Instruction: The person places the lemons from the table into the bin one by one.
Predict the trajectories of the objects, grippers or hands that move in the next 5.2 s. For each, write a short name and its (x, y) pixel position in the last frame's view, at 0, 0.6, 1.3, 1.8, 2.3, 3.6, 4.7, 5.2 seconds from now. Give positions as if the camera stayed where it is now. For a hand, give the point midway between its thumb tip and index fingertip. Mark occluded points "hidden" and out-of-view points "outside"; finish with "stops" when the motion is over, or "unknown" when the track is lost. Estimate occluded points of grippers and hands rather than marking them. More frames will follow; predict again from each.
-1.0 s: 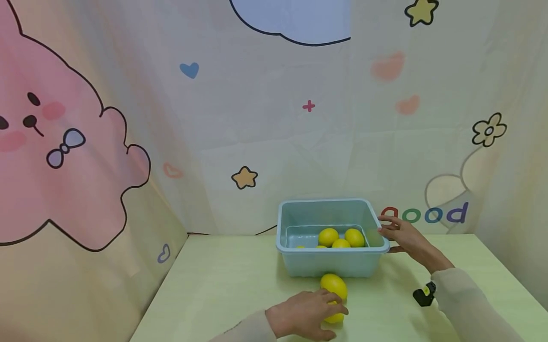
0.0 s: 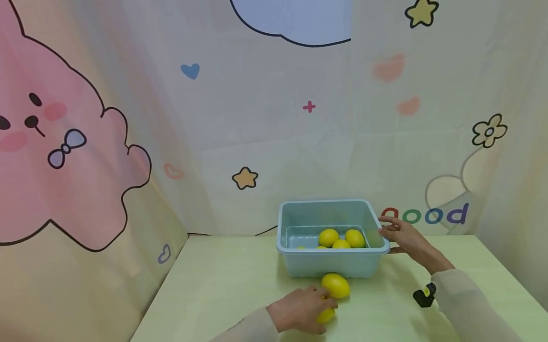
yellow lemon: (323, 311) (320, 324) (317, 305) (313, 275) (308, 249) (305, 211) (304, 218) (300, 235)
left hand: (330, 310) (328, 324) (323, 303) (319, 275) (315, 248) (314, 213) (314, 217) (313, 218)

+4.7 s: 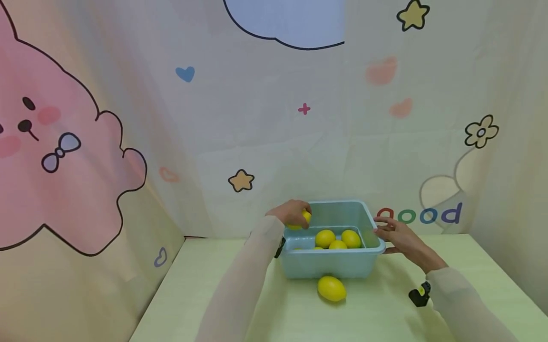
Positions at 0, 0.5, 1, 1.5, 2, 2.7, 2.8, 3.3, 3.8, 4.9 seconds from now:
yellow lemon: (300, 219) (296, 236) (301, 241) stops
yellow lemon: (331, 289) (331, 289) (331, 289) (331, 289) (331, 289) (331, 289) (331, 289) (331, 289) (333, 291) (331, 304)
left hand: (311, 218) (309, 219) (313, 215) (315, 210) (317, 215) (327, 242) (329, 249) (340, 280) (341, 284) (338, 300)

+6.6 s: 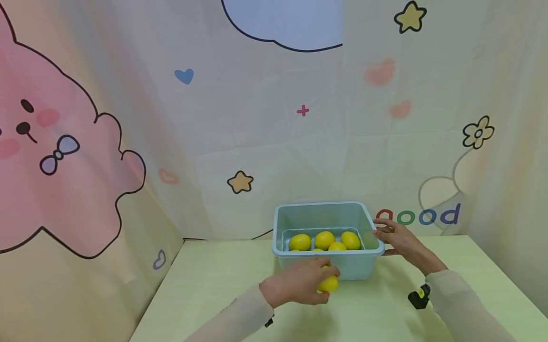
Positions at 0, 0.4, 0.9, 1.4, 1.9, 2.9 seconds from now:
yellow lemon: (327, 281) (320, 264) (309, 243) (305, 229) (303, 220) (302, 220)
left hand: (332, 278) (326, 261) (316, 241) (312, 230) (310, 221) (310, 221)

